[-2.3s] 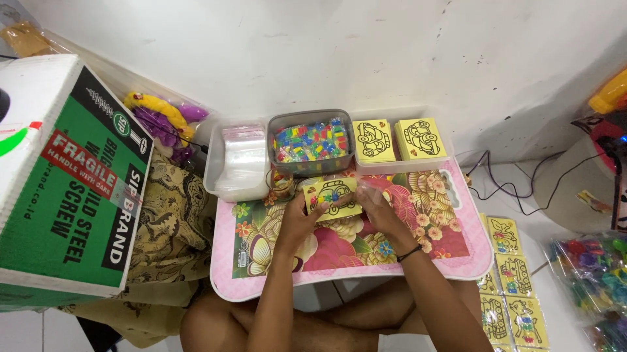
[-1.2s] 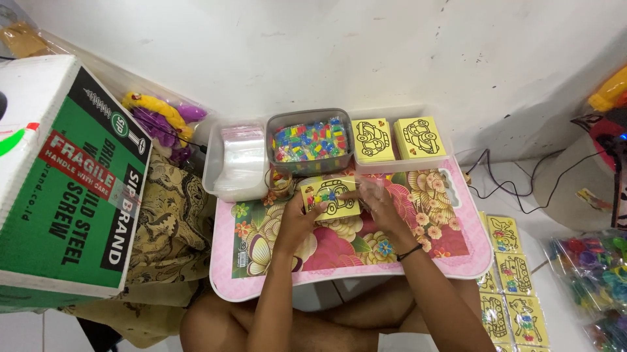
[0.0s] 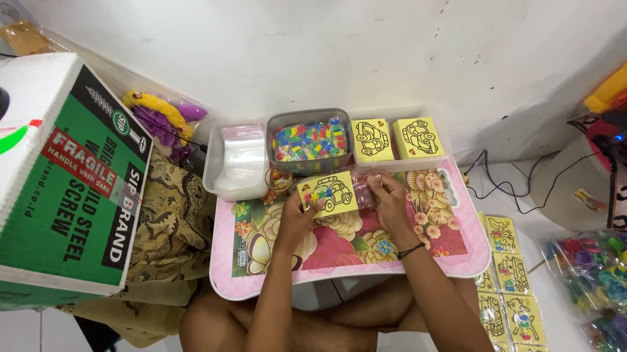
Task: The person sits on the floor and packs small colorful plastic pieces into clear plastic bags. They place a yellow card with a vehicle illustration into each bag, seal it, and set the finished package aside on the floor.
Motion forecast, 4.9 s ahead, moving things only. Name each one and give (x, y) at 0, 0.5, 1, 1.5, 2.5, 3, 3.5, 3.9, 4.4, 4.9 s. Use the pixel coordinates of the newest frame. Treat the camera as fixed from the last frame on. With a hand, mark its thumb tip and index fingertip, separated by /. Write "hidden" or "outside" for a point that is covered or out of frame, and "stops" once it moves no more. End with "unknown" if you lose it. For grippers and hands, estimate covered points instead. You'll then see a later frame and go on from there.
bagged yellow car card with colorful pieces: (328, 195) (325, 191) (339, 199) (332, 192) (335, 196) (337, 208) stops
left hand: (324, 199)/(321, 191) (321, 199)/(316, 189) (333, 206)/(328, 202) (331, 201)/(327, 197) (330, 205)/(329, 197) (319, 196)/(309, 185) (319, 197)/(311, 185) stops
right hand: (370, 176)/(368, 188) (346, 205)/(346, 194) (358, 188)/(359, 190) (354, 196)/(348, 193) (352, 194)/(370, 154) (352, 203)/(357, 160) (356, 206)/(354, 163) (348, 205)/(353, 164) (353, 208)/(351, 161) (355, 197)/(357, 165)

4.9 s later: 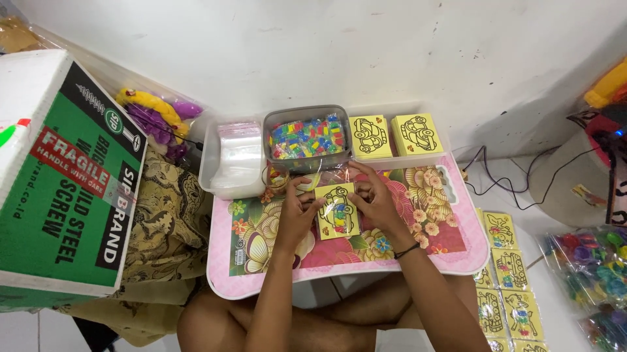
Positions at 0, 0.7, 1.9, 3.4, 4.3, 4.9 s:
bagged yellow car card with colorful pieces: (336, 209) (336, 209) (339, 207) (533, 243) outside outside
left hand: (324, 199)/(312, 182) (316, 194)/(317, 183) (318, 196)/(321, 199) (305, 200)/(308, 209) (307, 211)/(309, 217) (314, 211)/(313, 218)
right hand: (353, 195)/(354, 162) (349, 196)/(348, 169) (356, 181)/(351, 185) (554, 227)/(549, 229) outside/(582, 351) outside

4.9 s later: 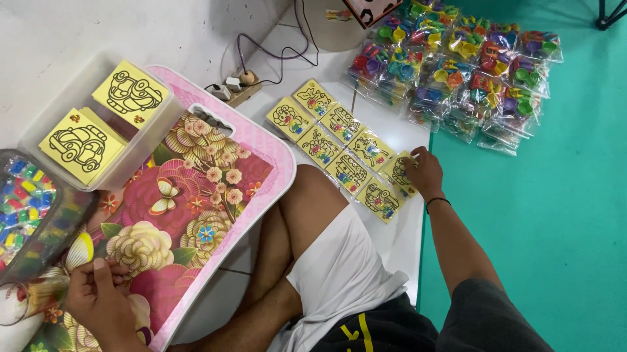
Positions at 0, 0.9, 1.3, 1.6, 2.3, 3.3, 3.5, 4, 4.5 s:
right hand: (406, 161)/(413, 155) (391, 182)/(394, 164) (392, 185)/(394, 165) (393, 185)/(394, 166) (393, 185)/(393, 167) (377, 202)/(379, 188) (399, 186)/(400, 163) (401, 183)/(403, 157) (377, 205)/(373, 191)

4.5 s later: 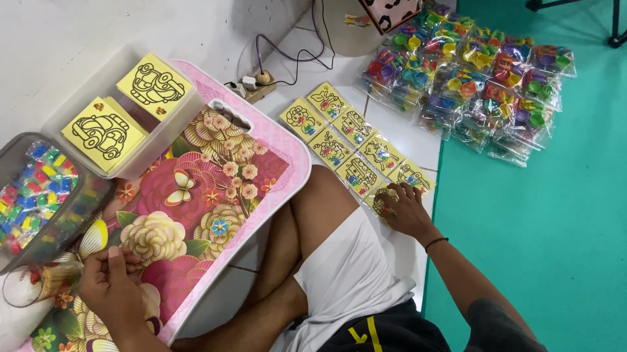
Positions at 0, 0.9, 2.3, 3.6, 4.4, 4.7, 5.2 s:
left hand: (113, 250)/(121, 252) (112, 252)/(119, 255) (114, 250)/(122, 254) (123, 233)/(145, 235) outside outside outside
right hand: (384, 210)/(380, 196) (407, 185)/(412, 163) (405, 188)/(406, 172) (161, 213)/(157, 206) (136, 213)/(136, 203) (123, 205)/(122, 200) (88, 206)/(87, 202)

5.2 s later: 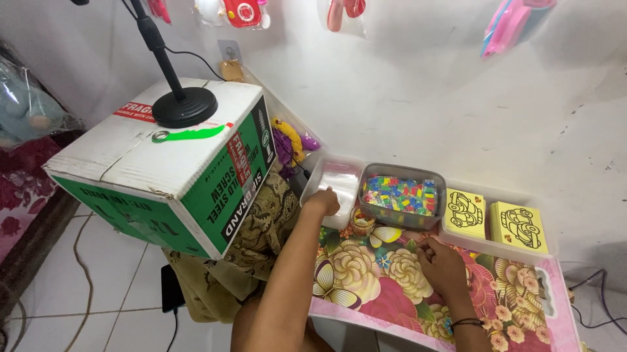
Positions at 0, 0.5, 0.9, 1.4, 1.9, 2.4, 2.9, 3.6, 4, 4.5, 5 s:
empty clear plastic bag: (336, 190) (356, 194) (432, 249) (442, 261) (448, 259) stops
left hand: (331, 204)/(329, 204) (358, 193)/(371, 181) (415, 265)/(435, 258) (430, 283)/(440, 276) (433, 277)/(430, 267) (451, 269)/(434, 249) (430, 252)/(433, 250) (427, 249)/(425, 251) (431, 253)/(433, 252) (414, 239)/(423, 256) (417, 239)/(429, 248)
right hand: (420, 253)/(420, 250) (434, 253)/(433, 247) (482, 255)/(452, 252) (447, 267)/(444, 252) (475, 252)/(473, 248) (476, 252)/(474, 250) (483, 251)/(477, 253) (490, 252)/(483, 256) (485, 254)/(470, 251) (490, 251)/(476, 250) (491, 254)/(477, 246)

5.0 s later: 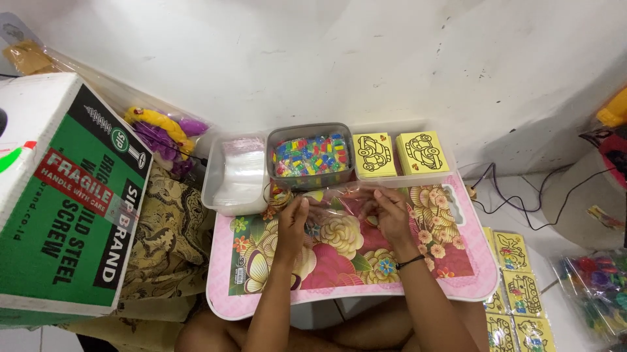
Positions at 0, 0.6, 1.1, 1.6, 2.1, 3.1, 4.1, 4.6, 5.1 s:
empty clear plastic bag: (339, 207) (338, 208) (343, 205) (343, 200) (337, 195) (338, 195) (339, 200) stops
yellow card with car drawing: (374, 154) (374, 154) (374, 154) (374, 154) (374, 154) (388, 139) (396, 188) (391, 190) (389, 194)
left hand: (305, 199)/(322, 203) (308, 200)/(321, 215) (325, 207)/(324, 220) (314, 202)/(318, 214) (312, 201)/(318, 209) (312, 202)/(318, 211) (319, 204)/(324, 216) (321, 203)/(325, 214) (321, 203)/(323, 211)
right hand: (376, 192)/(363, 187) (376, 191)/(362, 185) (394, 189)/(375, 178) (401, 174)/(395, 169) (383, 160)/(402, 164) (396, 152)/(397, 144) (416, 184)/(414, 178) (412, 185)/(410, 179) (411, 185)/(408, 176)

